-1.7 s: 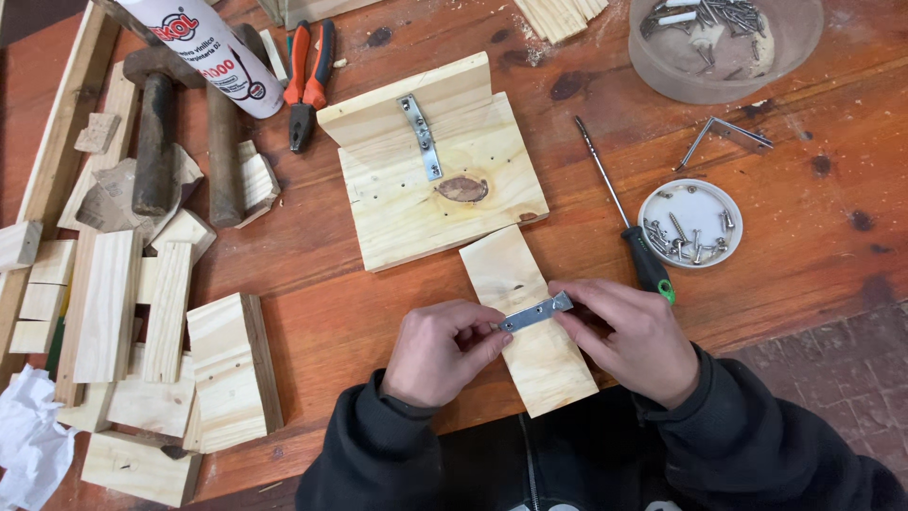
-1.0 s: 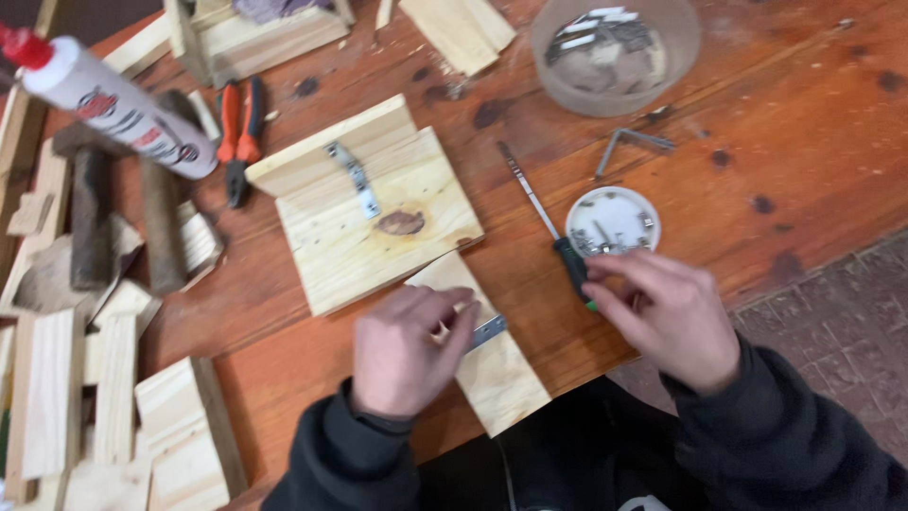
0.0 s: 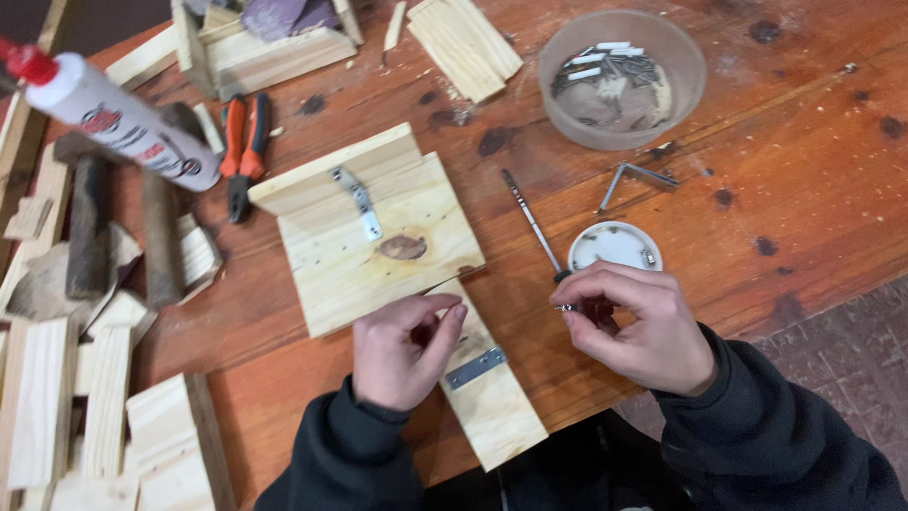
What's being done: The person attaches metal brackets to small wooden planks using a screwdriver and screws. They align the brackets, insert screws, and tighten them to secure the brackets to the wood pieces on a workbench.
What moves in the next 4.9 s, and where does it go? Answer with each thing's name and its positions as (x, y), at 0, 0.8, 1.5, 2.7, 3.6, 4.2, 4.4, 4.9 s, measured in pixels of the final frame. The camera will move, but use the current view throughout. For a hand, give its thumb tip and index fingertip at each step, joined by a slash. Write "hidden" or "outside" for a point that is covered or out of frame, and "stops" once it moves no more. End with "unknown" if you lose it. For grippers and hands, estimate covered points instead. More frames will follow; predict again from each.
screwdriver with black and green handle: (558, 268) (558, 268) (558, 268) (558, 268) (562, 274) (574, 304) (579, 286) (551, 303)
small silver screw: (565, 307) (477, 366) hidden (468, 365) (482, 362) stops
left hand: (457, 307)/(460, 305) (463, 373)/(444, 373) (461, 377)/(444, 371) (460, 376)/(446, 372) (447, 350)/(425, 352) (453, 369)/(442, 359) (458, 363)/(407, 382) (495, 395)/(421, 361)
right hand: (568, 306)/(561, 303) (475, 369)/(474, 364) (463, 359)/(468, 367) (477, 378)/(477, 362) (562, 340)/(573, 296) (612, 317)/(722, 270) (611, 321)/(735, 280) (557, 357)/(554, 291)

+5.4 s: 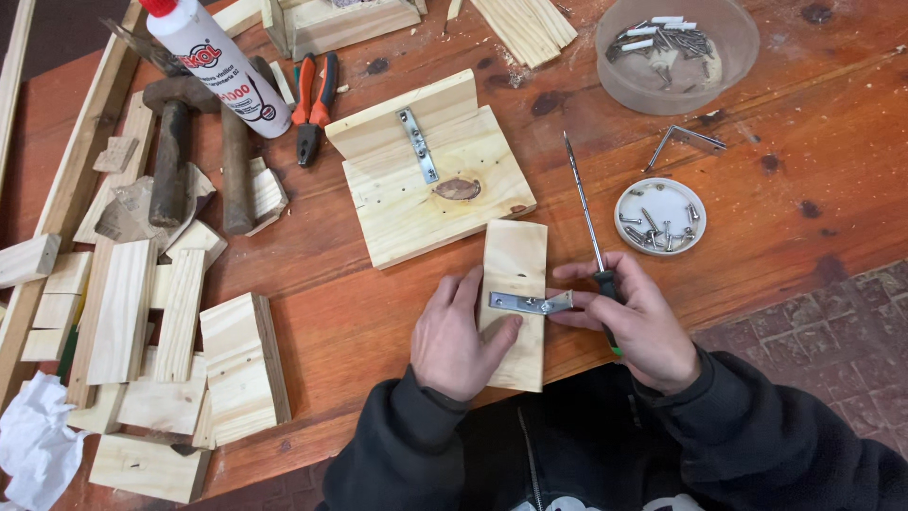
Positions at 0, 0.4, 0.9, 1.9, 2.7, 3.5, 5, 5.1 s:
small wooden plank: (514, 305) (459, 298) (376, 244) (375, 239) stops
metal L-bracket: (532, 304) (479, 316) (404, 277) stops
screwdriver with black and green handle: (600, 265) (575, 271) (538, 313) (523, 300) (525, 296) (523, 285) stops
small silver screw: (529, 301) (478, 310) (395, 271) (397, 272) (395, 271) (390, 270) (398, 271) (402, 272)
left hand: (522, 323)/(481, 270) (452, 310)/(431, 266) (378, 273)/(351, 248) (377, 274)/(352, 248) (383, 276)/(363, 250) (376, 276)/(365, 255) stops
right hand: (584, 310)/(582, 273) (575, 300)/(569, 266) (558, 335)/(534, 304) (544, 322)/(528, 295) (543, 307)/(529, 283) (542, 304)/(539, 277) (540, 300)/(537, 267) (542, 300)/(534, 285)

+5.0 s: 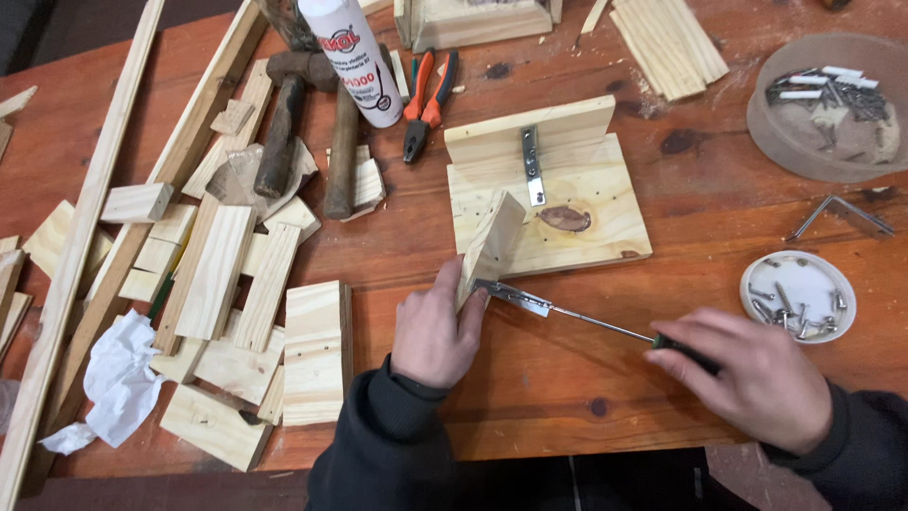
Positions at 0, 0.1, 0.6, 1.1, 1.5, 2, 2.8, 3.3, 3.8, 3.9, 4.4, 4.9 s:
screwdriver with black and green handle: (645, 338) (637, 338) (617, 346) (607, 330) (615, 341) (617, 349) (589, 342) (612, 364) (591, 344) (589, 341) (590, 328) (592, 337)
right hand: (654, 356)/(658, 319) (653, 355)/(641, 334) (649, 371)/(627, 332) (674, 352)/(617, 319) (635, 370)/(607, 341) (630, 364)/(594, 335) (619, 395)/(605, 344) (625, 376)/(597, 354) (640, 368)/(605, 340) (639, 367)/(605, 336) (631, 351)/(599, 324) (626, 361)/(599, 323)

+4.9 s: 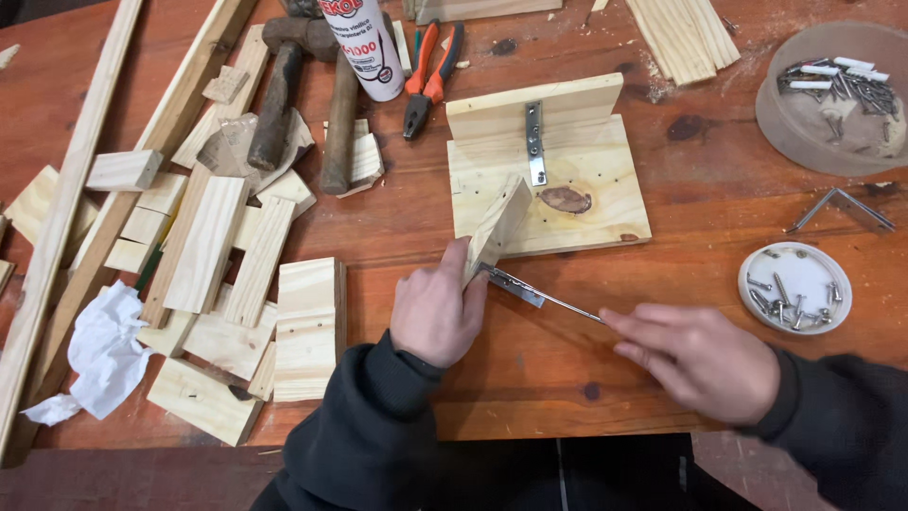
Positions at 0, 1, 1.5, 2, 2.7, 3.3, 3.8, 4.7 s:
small wooden plank: (495, 231) (587, 292) (673, 292) (709, 292) (699, 275) (675, 279) (679, 276) (654, 268)
metal L-bracket: (511, 284) (598, 328) (677, 329) (722, 314) (718, 301) (657, 286) (663, 283) (637, 280)
screwdriver with black and green handle: (597, 318) (703, 258) (733, 296) stops
small silver screw: (494, 273) (592, 320) (672, 321) (717, 309) (712, 297) hidden hidden hidden
small silver screw: hidden hidden hidden hidden hidden (663, 289) (667, 289) (637, 285)
left hand: (483, 278)/(467, 244) (572, 302)/(576, 280) (655, 305)/(661, 285) (704, 292)/(710, 278) (689, 284)/(692, 263) (658, 302)/(665, 263) (658, 305)/(665, 261) (647, 295)/(643, 256)
right hand: (628, 344)/(603, 305) (688, 279)/(690, 258) (771, 280)/(769, 257) (808, 300)/(799, 284) (834, 278)/(829, 268) (670, 301)/(676, 299) (672, 297)/(683, 295) (654, 300)/(655, 298)

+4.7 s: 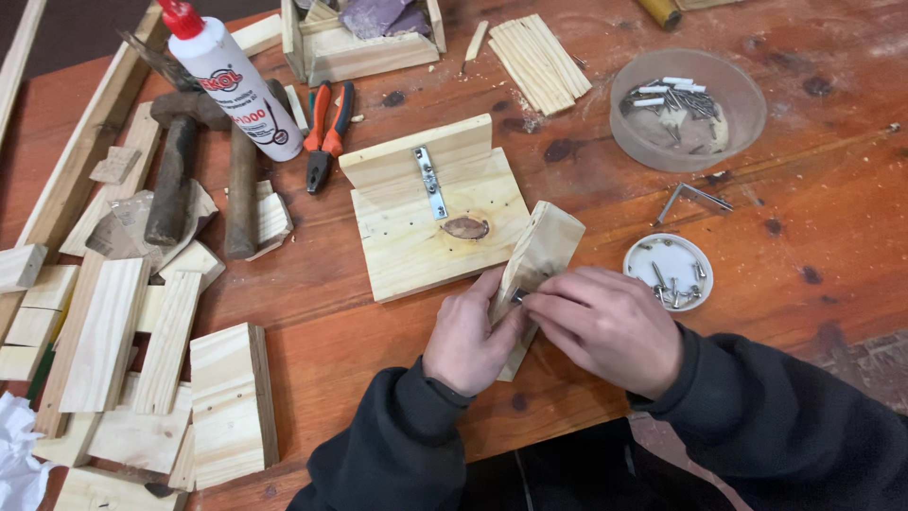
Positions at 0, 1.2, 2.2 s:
small wooden plank: (533, 281) (446, 273) (410, 293)
metal L-bracket: (522, 294) (470, 297) (438, 343)
screwdriver with black and green handle: (599, 294) (599, 294) (569, 390)
small silver screw: (518, 299) (442, 289) (417, 335)
left hand: (531, 307)/(525, 272) (447, 302)/(441, 268) (405, 341)/(391, 303)
right hand: (533, 310)/(534, 308) (571, 288)/(577, 258) (601, 402)/(583, 388)

